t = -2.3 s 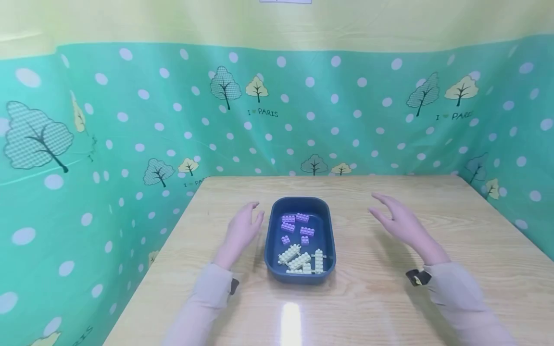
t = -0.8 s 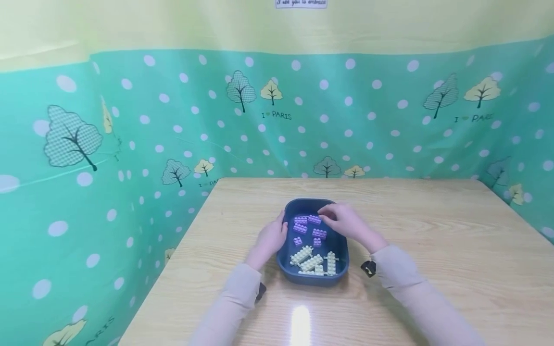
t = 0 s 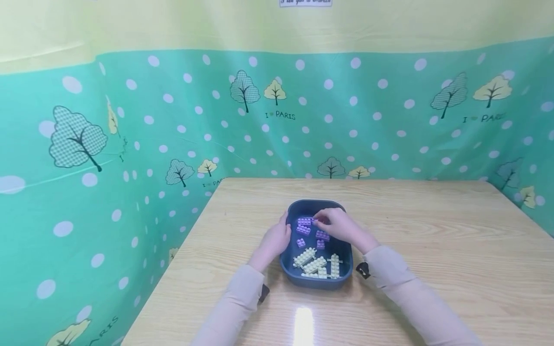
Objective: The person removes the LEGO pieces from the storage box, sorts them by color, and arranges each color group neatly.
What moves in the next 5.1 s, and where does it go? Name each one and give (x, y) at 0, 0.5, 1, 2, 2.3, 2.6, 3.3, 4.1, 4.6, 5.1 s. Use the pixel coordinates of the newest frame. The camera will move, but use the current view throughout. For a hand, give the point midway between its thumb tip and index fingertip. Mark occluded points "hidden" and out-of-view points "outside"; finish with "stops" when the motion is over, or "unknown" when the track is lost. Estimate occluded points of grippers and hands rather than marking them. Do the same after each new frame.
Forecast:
long purple LEGO brick: (304, 230) (304, 230) (304, 230) (305, 233) (306, 234) (305, 234) (307, 236) (304, 230) (304, 223) (311, 215)
right hand: (311, 223) (306, 226) (305, 230) (307, 235) (307, 237) (303, 237) (306, 239) (304, 230) (305, 224) (310, 217)

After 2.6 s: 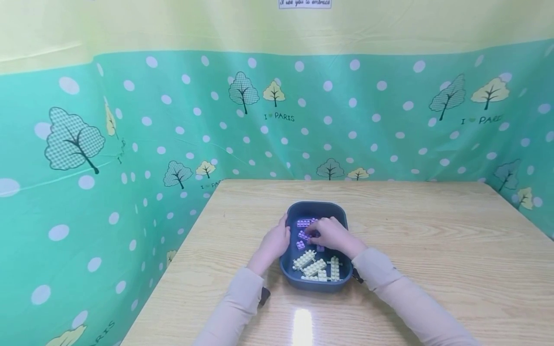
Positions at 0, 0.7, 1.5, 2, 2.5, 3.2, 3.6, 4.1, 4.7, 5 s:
long purple LEGO brick: (305, 236) (307, 237) (304, 232) (304, 225) (311, 217) (328, 210) (339, 209) (352, 209) (365, 213) (366, 218)
right hand: (303, 239) (306, 241) (303, 232) (305, 226) (310, 219) (328, 211) (340, 209) (353, 210) (367, 214) (369, 220)

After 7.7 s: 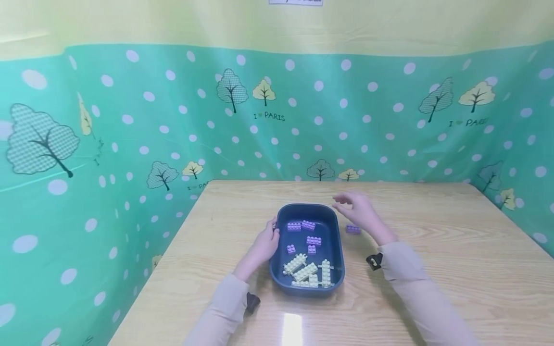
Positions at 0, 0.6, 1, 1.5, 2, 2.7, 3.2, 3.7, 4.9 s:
right hand: (332, 202) (310, 209) (303, 215) (299, 220) (298, 224) (297, 233) (298, 233) (298, 235) (296, 231)

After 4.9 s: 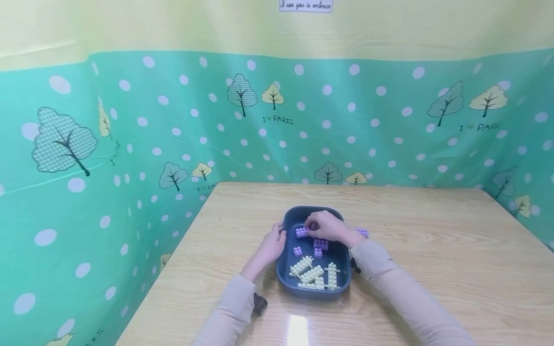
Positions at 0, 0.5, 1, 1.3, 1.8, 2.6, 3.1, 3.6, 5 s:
long purple LEGO brick: (303, 232) (304, 227) (317, 221) (330, 219) (353, 213) (374, 216) (380, 220) (382, 226) (380, 233)
right hand: (303, 232) (304, 227) (319, 222) (330, 218) (356, 213) (378, 217) (384, 221) (385, 226) (382, 235)

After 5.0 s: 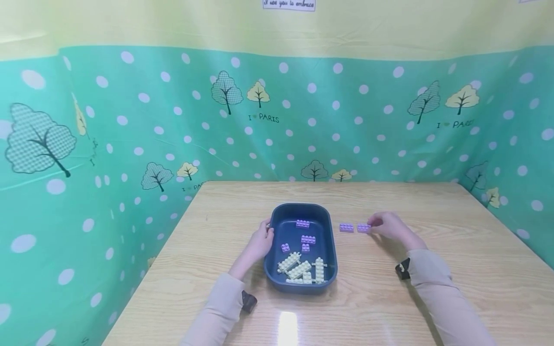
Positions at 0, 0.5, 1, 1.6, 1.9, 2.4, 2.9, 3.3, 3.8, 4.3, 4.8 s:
right hand: (367, 230) (368, 225) (354, 213) (328, 212) (313, 215) (297, 223) (288, 232) (285, 239) (283, 244) stops

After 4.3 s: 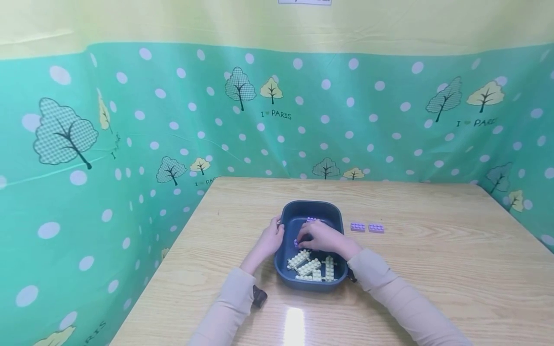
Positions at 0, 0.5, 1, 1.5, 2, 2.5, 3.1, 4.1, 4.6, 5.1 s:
small square purple LEGO brick: (297, 243) (300, 242) (300, 241) (298, 236) (296, 234) (301, 230) (317, 221) (347, 214) (362, 210) (373, 211)
right hand: (295, 247) (297, 244) (298, 243) (295, 238) (293, 235) (300, 232) (317, 222) (346, 214) (362, 212) (375, 212)

